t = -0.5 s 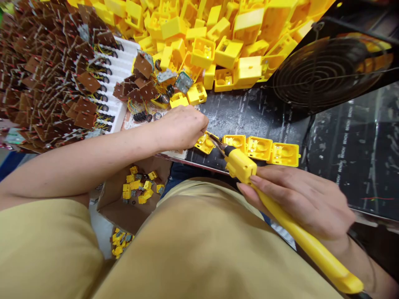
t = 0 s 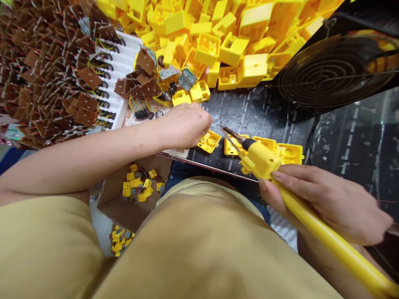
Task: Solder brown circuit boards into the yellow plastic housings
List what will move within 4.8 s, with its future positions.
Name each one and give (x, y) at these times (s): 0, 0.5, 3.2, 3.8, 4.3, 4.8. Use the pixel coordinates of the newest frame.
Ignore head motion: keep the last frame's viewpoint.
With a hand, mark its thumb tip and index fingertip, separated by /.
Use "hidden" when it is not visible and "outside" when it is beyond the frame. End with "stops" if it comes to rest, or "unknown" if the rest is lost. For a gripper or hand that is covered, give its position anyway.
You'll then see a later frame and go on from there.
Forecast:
yellow soldering gun: hidden hidden (239, 174) (266, 174) (251, 177) (301, 164)
left hand: (196, 128)/(197, 135) (197, 130)/(195, 127) (198, 137)/(194, 145) (198, 138)/(194, 144) (199, 138)/(195, 142) (201, 133)/(196, 134)

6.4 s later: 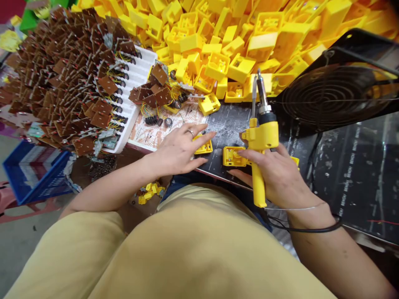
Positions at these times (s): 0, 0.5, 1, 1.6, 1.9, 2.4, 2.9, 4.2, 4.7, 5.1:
yellow soldering gun: (263, 137) (264, 136) (262, 129) (245, 123) (262, 126) (258, 127) (261, 125) hidden outside (288, 166)
yellow plastic housing: (203, 145) (219, 152) stops
brown circuit board with wires: hidden hidden (186, 49) (183, 145) stops
left hand: (204, 156)/(209, 134) (193, 126)/(215, 121) (177, 33)/(172, 41) (164, 141)/(179, 138) (186, 121)/(180, 125) (184, 122)/(176, 131) (187, 114)/(186, 116) (326, 156)/(328, 158) (166, 116)/(167, 116) (179, 130)/(170, 126)
right hand: (233, 168)/(236, 155) (233, 165)/(234, 152) (217, 166)/(225, 148) (210, 157)/(217, 141) (223, 155)/(228, 143) (224, 156)/(228, 146) (225, 155)/(230, 144) outside unknown

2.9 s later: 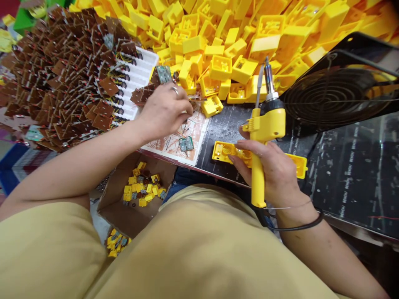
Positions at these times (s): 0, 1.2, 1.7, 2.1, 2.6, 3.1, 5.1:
yellow soldering gun: (267, 125) hidden outside (295, 165) (215, 139) (218, 132) hidden
brown circuit board with wires: (186, 144) (186, 144) (186, 144) (186, 144) (190, 151) (198, 147) hidden
left hand: (190, 115)/(189, 117) (331, 155)/(331, 157) (171, 116)/(170, 116) (182, 131)/(172, 127) (182, 142)/(183, 143) (185, 129)/(191, 125) (208, 144)/(207, 145)
right hand: (230, 156)/(236, 145) outside unknown

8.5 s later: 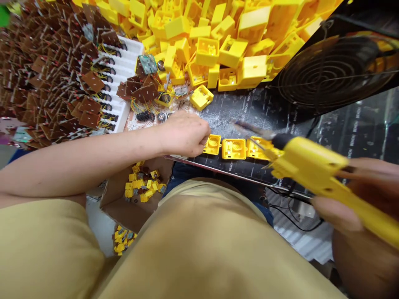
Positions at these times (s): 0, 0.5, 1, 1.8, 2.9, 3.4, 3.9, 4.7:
yellow soldering gun: hidden (312, 130) (266, 122) (322, 119) (320, 124) (301, 135) (301, 183) (268, 174)
brown circuit board with wires: hidden hidden outside (260, 143) (234, 147) hidden hidden hidden
left hand: (197, 144)/(196, 147) (193, 113)/(192, 109) (202, 47)/(198, 52) (215, 125)/(225, 99) (237, 118)/(237, 127) (211, 139)/(212, 142) (217, 135)/(215, 136) (217, 134)/(215, 135)

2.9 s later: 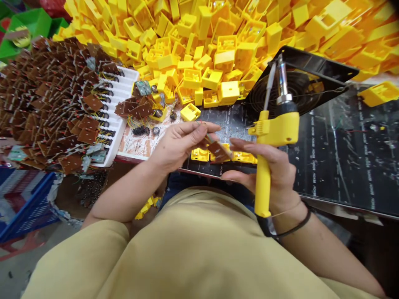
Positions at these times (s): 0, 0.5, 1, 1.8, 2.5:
yellow soldering gun: (277, 130) (269, 139) (276, 177) (250, 173) (250, 172)
left hand: (218, 128)/(220, 135) (202, 148)/(203, 151) (206, 144)/(205, 145) stops
right hand: (221, 171)/(238, 146) (231, 163)/(237, 158) (277, 199)/(281, 176) (248, 189)/(259, 188) (248, 186)/(261, 188)

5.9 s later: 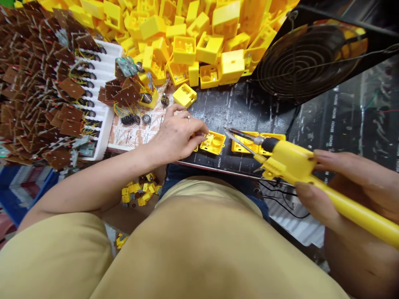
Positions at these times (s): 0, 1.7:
yellow soldering gun: (291, 163) (253, 173)
left hand: (202, 136)/(202, 139) (198, 143)/(194, 148)
right hand: (297, 183)/(325, 150) (260, 193)/(271, 190)

